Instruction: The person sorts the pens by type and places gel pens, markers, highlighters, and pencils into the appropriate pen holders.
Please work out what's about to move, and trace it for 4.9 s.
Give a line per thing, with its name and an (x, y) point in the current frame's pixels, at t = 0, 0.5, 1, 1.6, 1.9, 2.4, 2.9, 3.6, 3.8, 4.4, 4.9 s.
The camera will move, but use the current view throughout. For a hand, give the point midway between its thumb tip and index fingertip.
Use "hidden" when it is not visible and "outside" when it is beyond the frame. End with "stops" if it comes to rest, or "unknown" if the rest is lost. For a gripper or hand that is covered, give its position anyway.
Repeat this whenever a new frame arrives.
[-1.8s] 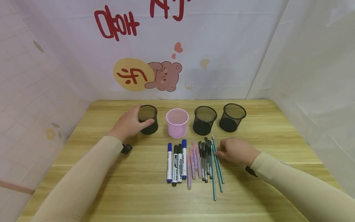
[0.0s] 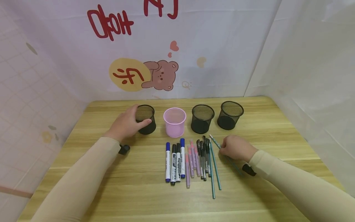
green pencil with eraser: (226, 154) (224, 150) (216, 138) (208, 130) (200, 125) (183, 120) (166, 110) (156, 96) (154, 96) (149, 102) (146, 108)
right hand: (224, 153) (222, 147) (217, 139) (209, 132) (200, 127) (182, 118) (165, 109) (155, 95) (152, 94) (148, 97) (146, 105)

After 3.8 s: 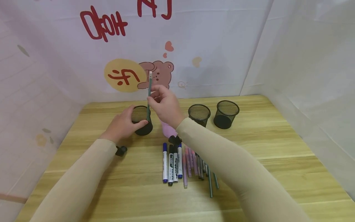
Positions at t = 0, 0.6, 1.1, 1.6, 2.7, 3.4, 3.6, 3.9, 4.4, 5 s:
green pencil with eraser: (149, 97) (144, 102) (142, 109) hidden (143, 119) stops
right hand: (147, 95) (143, 98) (141, 106) (140, 109) (163, 116) (192, 132) (199, 135) (205, 139) (210, 149) (210, 155)

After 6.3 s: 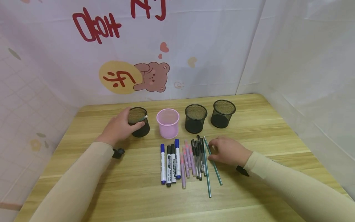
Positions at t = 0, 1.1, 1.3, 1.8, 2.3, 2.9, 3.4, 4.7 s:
green pencil with eraser: (213, 160) (214, 157) (214, 157) (216, 156) (217, 155) (211, 148) (203, 145) (186, 137)
right hand: (210, 153) (210, 151) (210, 151) (211, 151) (213, 150) (208, 143) (201, 141) (184, 132)

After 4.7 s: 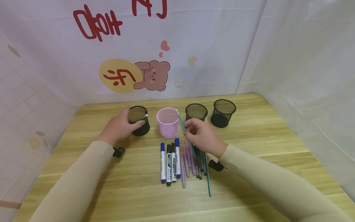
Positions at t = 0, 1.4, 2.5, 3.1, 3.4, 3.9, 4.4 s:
green pencil with eraser: (187, 136) (163, 121) (151, 101) (146, 101) (144, 103) (142, 103) (141, 109)
right hand: (184, 131) (161, 117) (150, 101) (145, 101) (144, 102) (141, 101) (141, 106)

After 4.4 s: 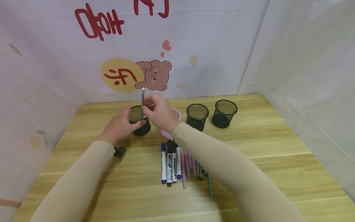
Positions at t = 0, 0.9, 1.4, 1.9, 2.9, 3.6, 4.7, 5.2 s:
green pencil with eraser: (142, 109) (144, 117) stops
green pencil with eraser: (209, 179) (209, 179) (209, 179) (209, 179) (208, 170) (211, 165) (214, 160) (216, 159)
right hand: (142, 106) (155, 106) (176, 113) (193, 126) (206, 159) (209, 157) (210, 152) (211, 152)

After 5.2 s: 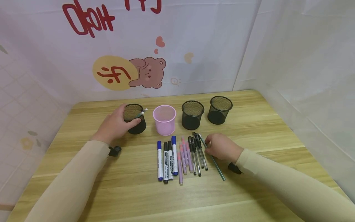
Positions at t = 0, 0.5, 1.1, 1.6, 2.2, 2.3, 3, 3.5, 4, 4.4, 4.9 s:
green pencil with eraser: (211, 156) (211, 156) (209, 152) (202, 146) (194, 139) (192, 138) (177, 131) (165, 118) (152, 102) (145, 97) (141, 99)
right hand: (207, 149) (206, 148) (205, 145) (199, 138) (191, 132) (189, 131) (175, 124) (165, 112) (153, 98) (146, 94) (143, 94)

